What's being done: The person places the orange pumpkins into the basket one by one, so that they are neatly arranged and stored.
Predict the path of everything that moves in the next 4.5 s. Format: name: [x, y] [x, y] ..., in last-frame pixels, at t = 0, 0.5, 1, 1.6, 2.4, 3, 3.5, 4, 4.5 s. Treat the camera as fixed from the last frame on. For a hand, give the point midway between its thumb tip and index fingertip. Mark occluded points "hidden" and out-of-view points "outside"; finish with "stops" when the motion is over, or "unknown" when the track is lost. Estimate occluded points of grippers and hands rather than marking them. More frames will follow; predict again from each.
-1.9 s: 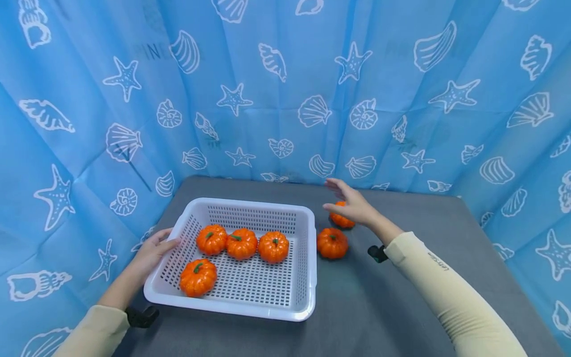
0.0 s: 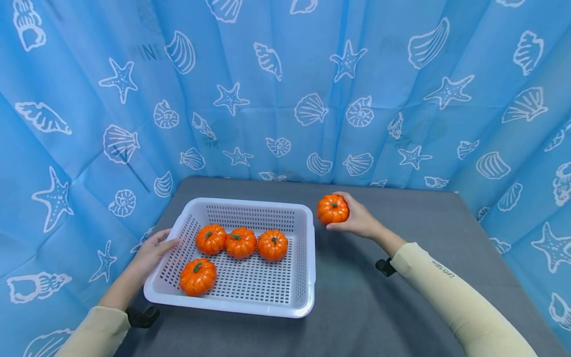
small orange pumpkin: [333, 210] [286, 194] [233, 221] [230, 261] [230, 279] stops
right hand: [334, 210] [288, 194] [236, 224] [233, 264] [232, 280] [234, 282] [232, 278] [233, 264] [288, 199]

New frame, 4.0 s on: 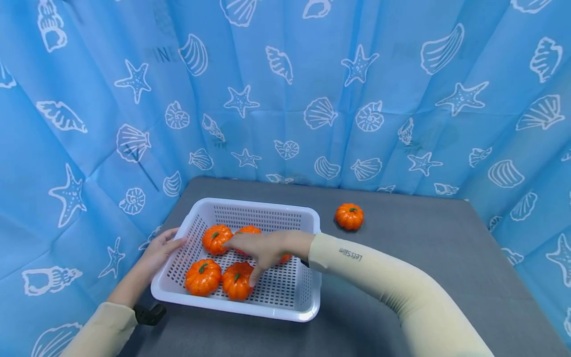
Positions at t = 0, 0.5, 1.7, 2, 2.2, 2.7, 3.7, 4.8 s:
small orange pumpkin: [349, 216] [349, 216] [349, 215] [348, 215] [349, 213] [351, 197] [280, 228] [275, 279]
right hand: [239, 265] [296, 202] [359, 216] [356, 216] [355, 214] [356, 197] [285, 231] [279, 278]

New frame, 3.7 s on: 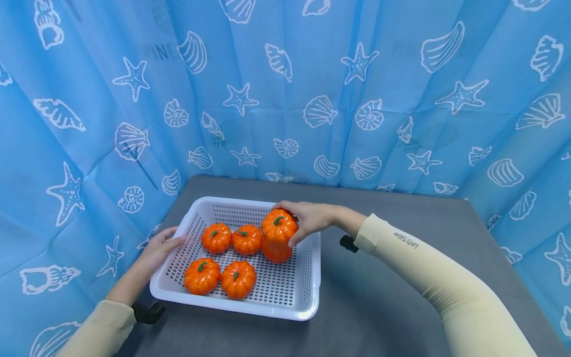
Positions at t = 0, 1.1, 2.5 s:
small orange pumpkin: [279, 227] [274, 278] [274, 283]
right hand: [284, 229] [279, 277] [280, 280]

